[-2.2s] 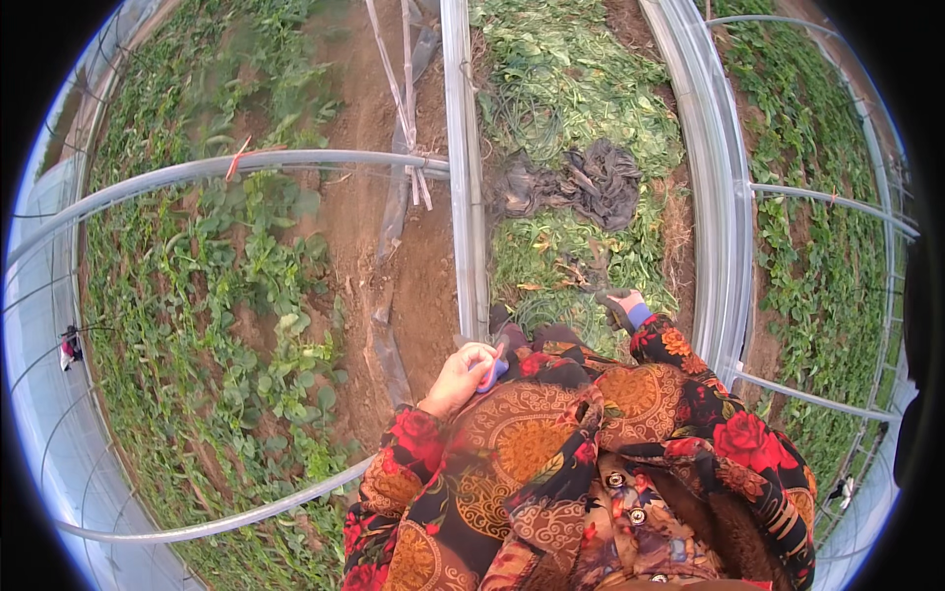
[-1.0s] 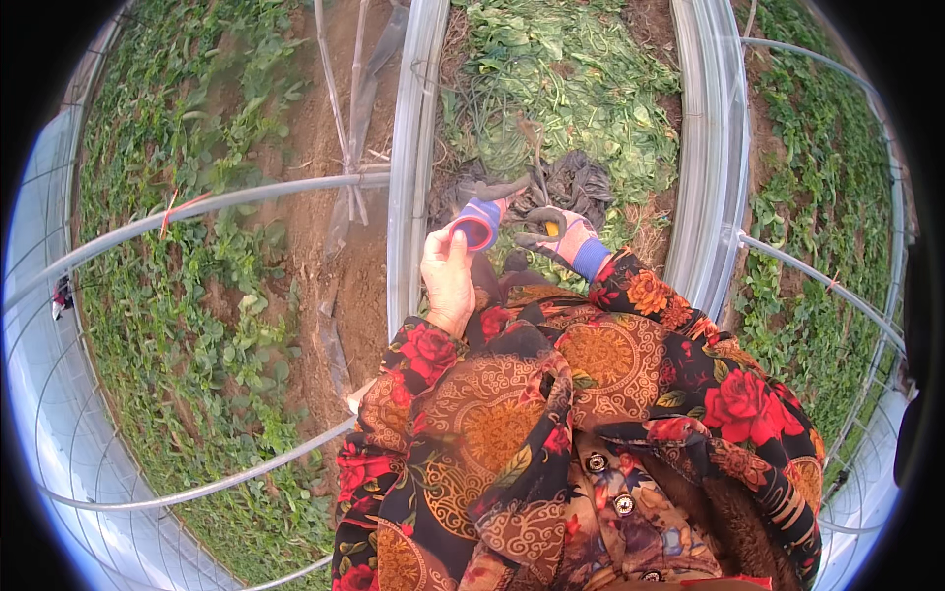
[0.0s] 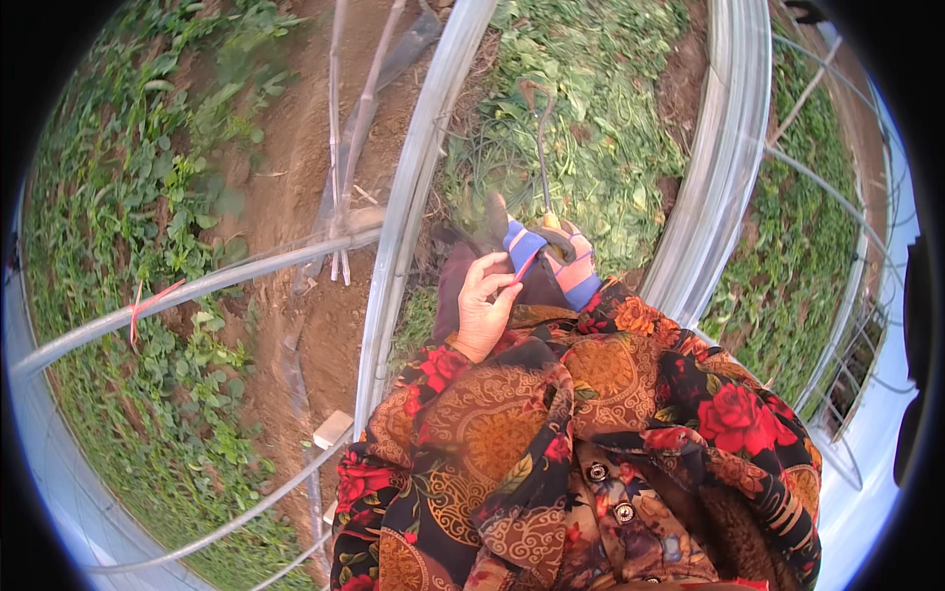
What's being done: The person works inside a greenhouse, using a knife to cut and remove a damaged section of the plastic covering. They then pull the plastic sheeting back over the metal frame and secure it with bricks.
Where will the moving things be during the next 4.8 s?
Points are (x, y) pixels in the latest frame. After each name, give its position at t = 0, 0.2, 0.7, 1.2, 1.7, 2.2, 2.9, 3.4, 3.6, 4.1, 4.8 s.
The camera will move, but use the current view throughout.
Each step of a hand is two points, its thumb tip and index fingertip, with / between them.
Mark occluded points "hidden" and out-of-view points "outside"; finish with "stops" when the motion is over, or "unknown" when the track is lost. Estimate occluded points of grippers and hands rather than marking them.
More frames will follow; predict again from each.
small hand hoe with yellow handle: (543, 170) (529, 127) (531, 110) (596, 72) (547, 72) (505, 73) (457, 96) (454, 161) (441, 140) (397, 162) (354, 162)
pink and blue work glove: (515, 238) (514, 181) (519, 133) (557, 120) (550, 101) (517, 123) (475, 127) hidden hidden hidden hidden
left hand: (516, 288)/(514, 276) (535, 236)/(540, 218) (569, 152)/(563, 140) (574, 130)/(569, 133) (562, 110)/(553, 103) (558, 124)/(553, 119) (444, 124)/(436, 118) (478, 152)/(480, 146) (477, 173)/(491, 164) (496, 163)/(491, 155) (503, 162)/(499, 158)
right hand: (540, 251)/(538, 230) (537, 200)/(533, 181) (549, 137)/(538, 134) (595, 121)/(591, 100) (586, 112)/(578, 101) (550, 108)/(541, 99) (530, 114)/(518, 109) (519, 162)/(505, 156) (495, 150)/(466, 134) (417, 170)/(410, 164) (384, 174)/(381, 168)

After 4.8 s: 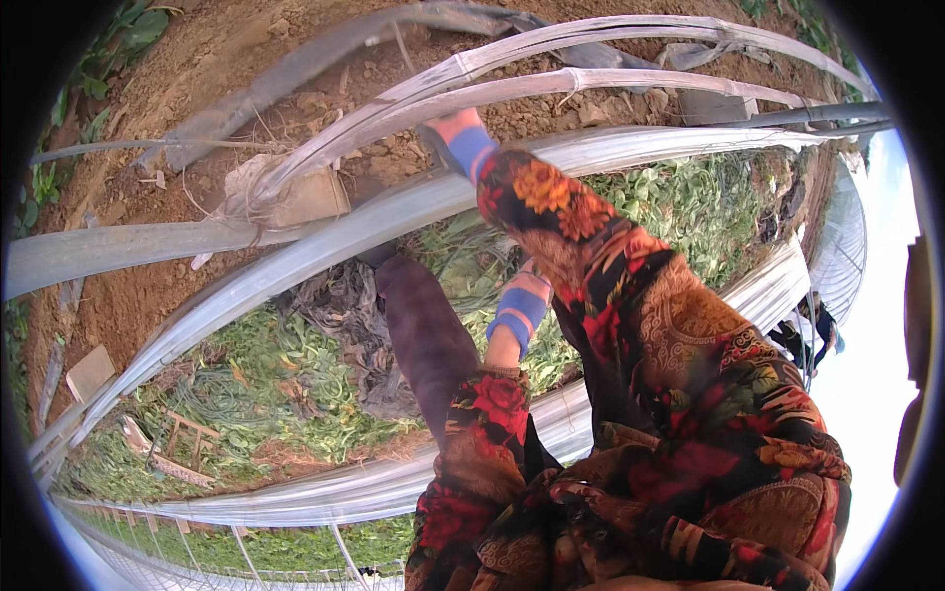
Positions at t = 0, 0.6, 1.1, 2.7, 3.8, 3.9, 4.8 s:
small hand hoe with yellow handle: (409, 66) (398, 43) (409, 149) (456, 112) (438, 196) (418, 217) (418, 84)
left hand: (550, 279)/(546, 264) (547, 283)/(548, 275) (555, 304)/(554, 295) (562, 309)/(559, 296) (568, 307)/(568, 283) (561, 309)/(561, 288) (575, 311)/(566, 303)
right hand: (420, 129)/(424, 116) (409, 97)/(414, 84) (443, 196)/(432, 157) (470, 178)/(470, 128) (464, 242)/(455, 198) (466, 260)/(449, 218) (454, 159)/(451, 123)

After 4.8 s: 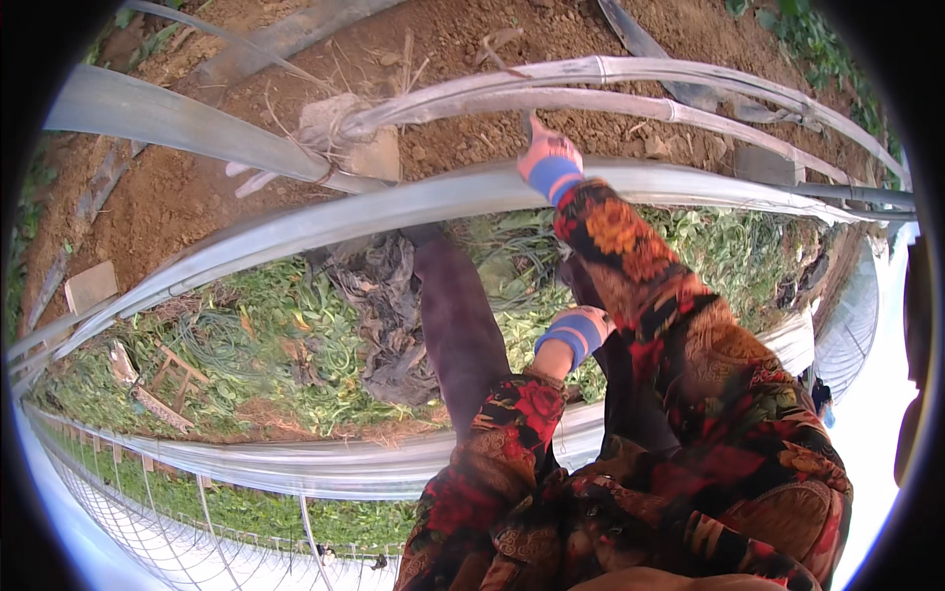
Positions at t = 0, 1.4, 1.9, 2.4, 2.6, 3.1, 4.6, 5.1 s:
small hand hoe with yellow handle: (514, 74) (457, 180) (546, 196) (303, 201) (267, 184) (299, 199) (361, 198) (399, 224)
left hand: (613, 327)/(604, 318) (613, 298)/(613, 276) (611, 286)/(609, 279) (611, 284)/(611, 281) (611, 285)/(612, 281) (605, 299)/(606, 293) (592, 315)/(591, 304) (575, 324)/(573, 312)
right hand: (532, 154)/(534, 120) (506, 238)/(507, 208) (589, 267)/(585, 232) (400, 232)/(369, 212) (319, 201)/(303, 182) (336, 206)/(345, 197) (411, 234)/(401, 220) (478, 271)/(465, 231)

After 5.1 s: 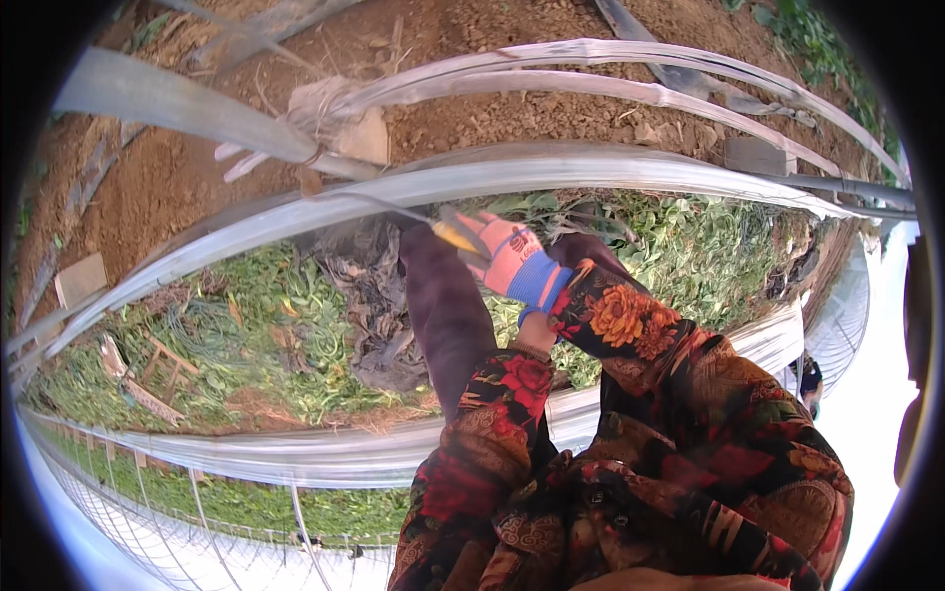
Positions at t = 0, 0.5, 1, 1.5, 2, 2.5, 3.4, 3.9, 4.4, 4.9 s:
small hand hoe with yellow handle: (387, 205) (367, 196) (523, 184) (343, 174) (697, 317) (687, 364) (712, 339) (763, 261) (728, 146) (728, 150)
left hand: (563, 307)/(561, 296) (535, 300)/(531, 288) (508, 378)/(485, 343) (415, 426)/(383, 396) (350, 351)/(337, 317) (365, 341)/(340, 326) (570, 323)/(565, 295) (739, 297)/(731, 277) (728, 247)/(723, 232) (730, 233)/(725, 219)
right hand: (465, 253)/(452, 213) (428, 253)/(419, 203) (587, 342)/(560, 287) (348, 253)/(361, 246) (645, 441)/(658, 394) (654, 400)/(649, 405) (700, 373)/(700, 362) (759, 307)/(763, 286) (741, 177)/(737, 161) (740, 172)/(732, 166)

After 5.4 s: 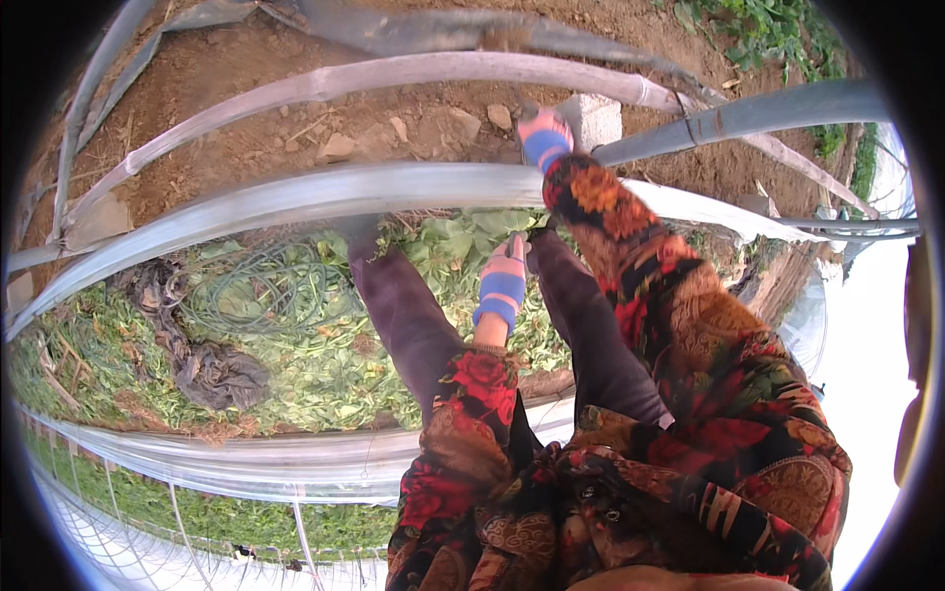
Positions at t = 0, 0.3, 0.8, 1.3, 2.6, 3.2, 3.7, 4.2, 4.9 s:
small hand hoe with yellow handle: (509, 81) (503, 56) (500, 129) (519, 100) (513, 143) (499, 89) (509, 104) (522, 153) (524, 147)
right hand: (521, 117)/(533, 110) (527, 112)/(538, 92) (530, 154)/(539, 157) (538, 132)/(552, 136) (537, 186)/(542, 187) (524, 138)/(523, 129) (538, 165)/(540, 152) (558, 208)/(553, 190) (568, 216)/(561, 193)

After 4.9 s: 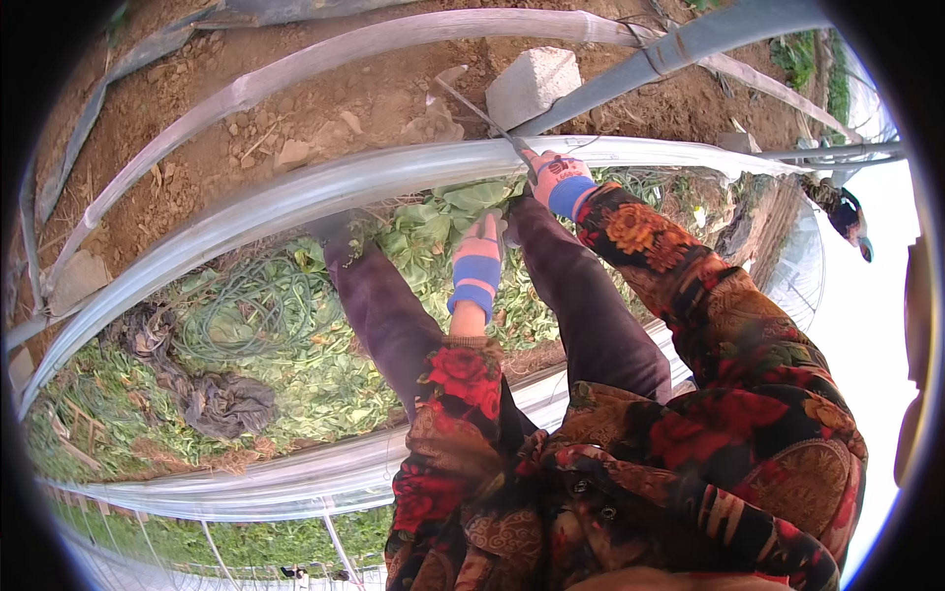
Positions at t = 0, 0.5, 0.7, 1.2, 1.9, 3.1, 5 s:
small hand hoe with yellow handle: (481, 115) (510, 181) (592, 222) (617, 69) (562, 107) (592, 129) (546, 141)
left hand: (486, 243)/(485, 211) (468, 225)/(494, 223) (575, 148)/(529, 80) unknown
right hand: (541, 178)/(530, 156) (587, 257)/(567, 227) (620, 302)/(625, 267) (629, 102)/(625, 100) (585, 138)/(584, 142) (610, 153)/(603, 145) (550, 179)/(543, 166)

